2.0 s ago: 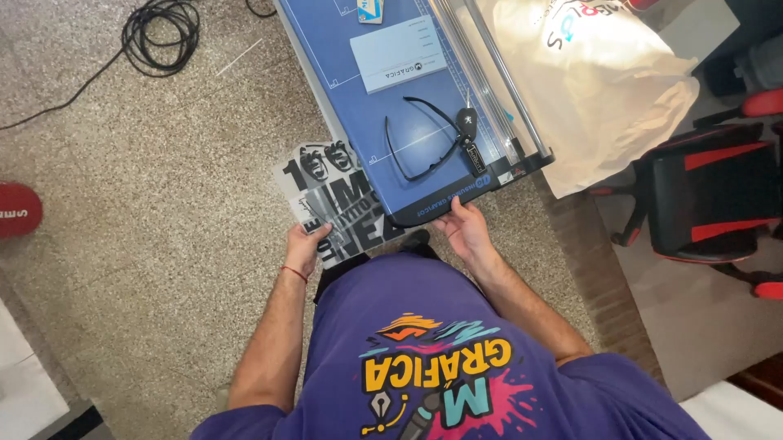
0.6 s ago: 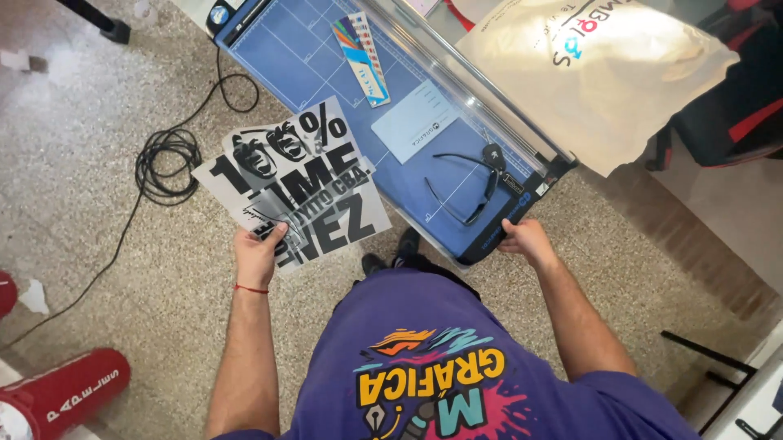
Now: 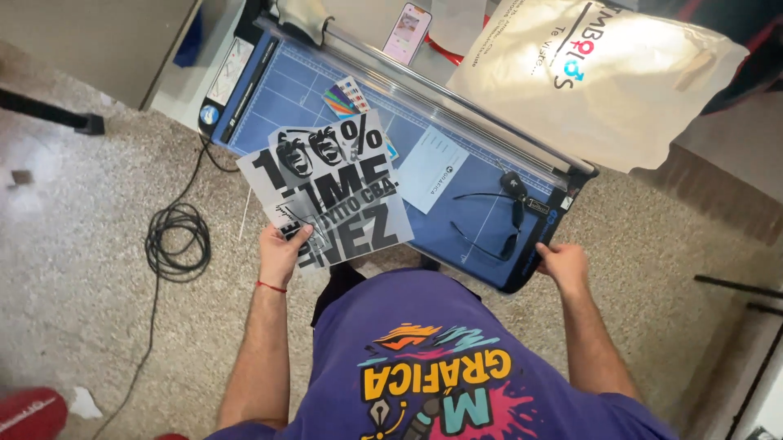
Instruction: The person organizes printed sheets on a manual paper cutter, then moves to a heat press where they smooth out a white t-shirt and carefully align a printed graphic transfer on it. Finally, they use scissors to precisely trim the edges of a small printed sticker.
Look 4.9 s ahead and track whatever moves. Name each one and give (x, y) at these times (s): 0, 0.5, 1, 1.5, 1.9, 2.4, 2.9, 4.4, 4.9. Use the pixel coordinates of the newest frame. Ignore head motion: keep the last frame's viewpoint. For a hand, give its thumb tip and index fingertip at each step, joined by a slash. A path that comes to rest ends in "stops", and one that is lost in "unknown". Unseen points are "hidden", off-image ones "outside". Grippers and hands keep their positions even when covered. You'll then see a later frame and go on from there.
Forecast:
bunch of transparent transfer sheets with black print: (328, 192) (362, 142) (382, 148) (416, 175) (411, 173) (400, 163) (383, 149) (350, 124) (352, 128)
narrow blue multicolored swatch booklet: (354, 105) (354, 105) (354, 105) (367, 140) (350, 137) (337, 129) (310, 111) (283, 88) (283, 88)
left hand: (312, 222)/(305, 219) (327, 155)/(327, 139) (352, 148)/(346, 137) (330, 124)/(363, 90) (309, 124)/(325, 103) (307, 129)/(316, 100) (286, 119)/(283, 86) (312, 167)/(314, 132) (314, 168)/(317, 139)
right hand: (535, 244)/(541, 249) (447, 210)/(456, 192) (402, 188)/(416, 185) (412, 215)/(429, 212) (416, 211)/(435, 203) (418, 200)/(429, 197) (408, 189)/(417, 184) (358, 188)/(382, 165) (392, 186)/(403, 167)

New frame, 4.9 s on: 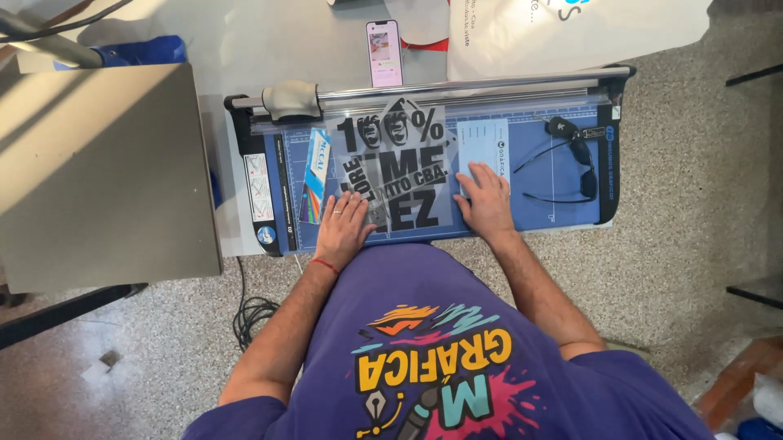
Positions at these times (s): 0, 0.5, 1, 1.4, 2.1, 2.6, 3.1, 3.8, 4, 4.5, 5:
bunch of transparent transfer sheets with black print: (394, 171) (394, 170) (397, 170) (395, 170) (429, 175) (442, 173) stops
narrow blue multicolored swatch booklet: (316, 175) (316, 175) (316, 175) (316, 175) (316, 175) (316, 166) (345, 189) (347, 181) (346, 181) (347, 189) (347, 189)
light blue printed notepad: (483, 149) (483, 149) (483, 149) (487, 149) (520, 175) (439, 182) stops
smartphone in light blue case: (384, 53) (384, 53) (384, 53) (384, 53) (384, 53) (384, 53) (384, 53) (384, 53) (384, 53) (383, 53) (390, 31)
left hand: (379, 223)/(367, 199) (371, 218)/(374, 212) (361, 205)/(370, 202) (377, 211)/(354, 185) (405, 220)/(384, 188) (335, 186)/(306, 164) (353, 204)/(339, 184) (351, 197)/(340, 176) (350, 196)/(340, 176) (400, 54)/(358, 37) (403, 45)/outside
right hand: (455, 197)/(457, 176) (432, 198)/(433, 174) (442, 195)/(452, 171) (460, 185)/(510, 146) (498, 215)/(539, 170) (455, 216)/(438, 170) (464, 227)/(464, 197) (460, 234)/(478, 177) (459, 234)/(478, 178) (446, 231)/(471, 196) (460, 269)/(496, 243)

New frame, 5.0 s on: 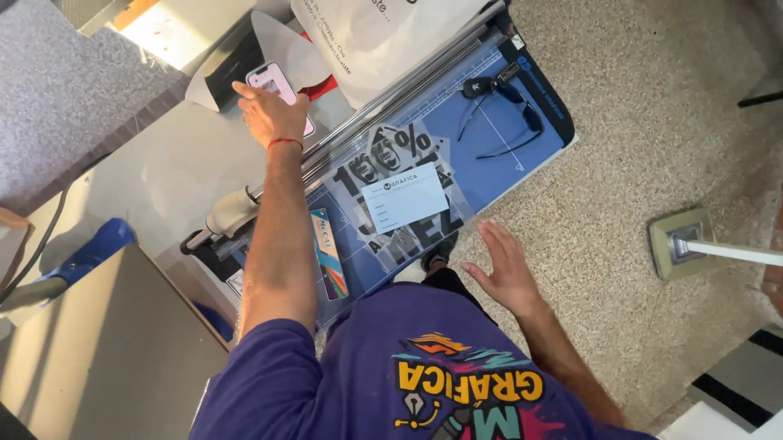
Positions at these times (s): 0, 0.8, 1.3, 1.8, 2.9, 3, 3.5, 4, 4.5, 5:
smartphone in light blue case: (280, 99) outside outside outside outside outside outside outside outside outside
left hand: (299, 102)/(234, 85) (706, 197)/(704, 159) (704, 176)/(693, 155) outside/(778, 40) outside outside outside outside (732, 77)/(731, 76) (685, 18)/(675, 15)
right hand: (463, 266)/(479, 227) outside outside outside outside outside outside outside outside outside

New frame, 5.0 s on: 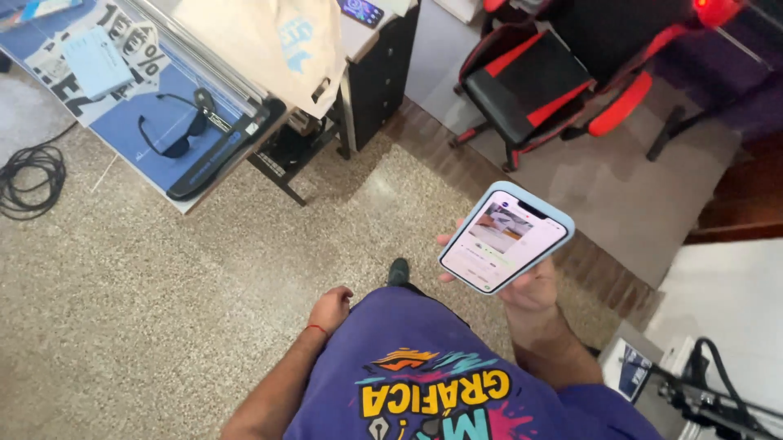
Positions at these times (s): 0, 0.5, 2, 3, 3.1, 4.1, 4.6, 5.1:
smartphone in light blue case: (504, 238) outside outside outside outside outside outside outside
white t-shirt: hidden hidden outside (177, 301) (199, 322) (164, 418) outside outside
white plastic shopping bag with logo: (269, 46) (266, 13) (281, 28) stops
left hand: (347, 300)/(352, 294) (338, 55)/(329, 39) outside (170, 311)/(161, 313) (202, 340)/(189, 336) (152, 429)/(167, 432) outside outside
right hand: (527, 282)/(479, 215) (445, 17)/outside outside outside (149, 10)/(79, 1) outside outside outside

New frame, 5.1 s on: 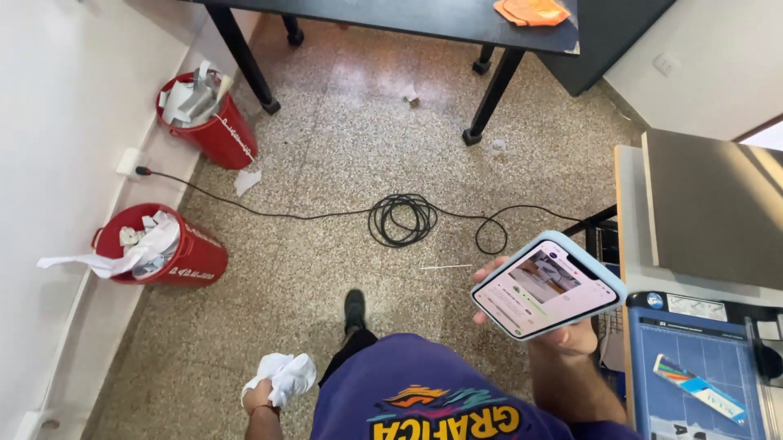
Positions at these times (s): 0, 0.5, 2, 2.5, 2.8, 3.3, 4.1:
smartphone in light blue case: (547, 287) (509, 117) (709, 159) (755, 197) (770, 214) (775, 215) (779, 199)
white t-shirt: (283, 376) (277, 256) (477, 153) stops
left hand: (270, 383)/(266, 383) (268, 252)/(258, 254) (475, 142)/(468, 141) (479, 146)/(474, 146) stops
right hand: (557, 336)/(526, 257) (500, 141)/(482, 102) (667, 170)/(705, 176) (720, 212)/(764, 208) (702, 212)/outside (701, 204)/outside (705, 192)/outside

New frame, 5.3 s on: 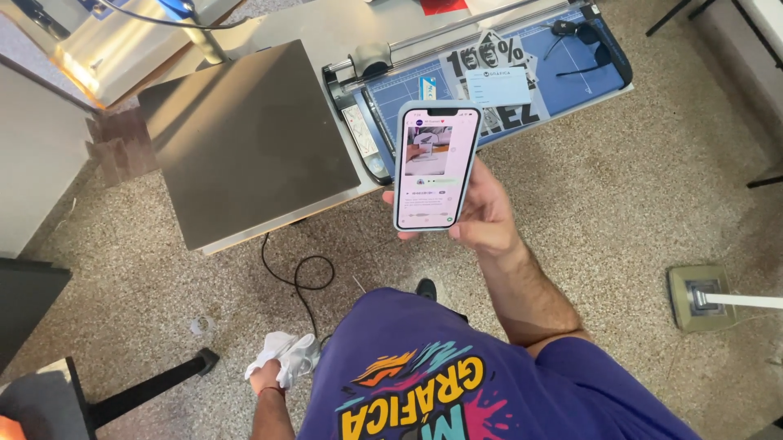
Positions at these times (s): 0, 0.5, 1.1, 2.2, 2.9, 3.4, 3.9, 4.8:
smartphone in light blue case: (437, 167) (423, 168) (459, 141) (522, 68) stops
white t-shirt: (286, 356) (280, 356) (278, 354) (251, 156) (280, 143) (280, 143) (279, 140) (291, 150)
left hand: (274, 365)/(271, 367) (272, 368)/(269, 368) (270, 364)/(267, 362) (269, 174)/(233, 156) (61, 34)/(71, 53) (60, 19)/(74, 30) unknown
right hand: (449, 232)/(441, 148) (432, 232)/(426, 150) (471, 184)/(463, 123) (378, 138)/(363, 89) (296, 197)/(287, 176) (339, 235)/(327, 235) (290, 211)/(283, 203) (313, 215)/(318, 174)

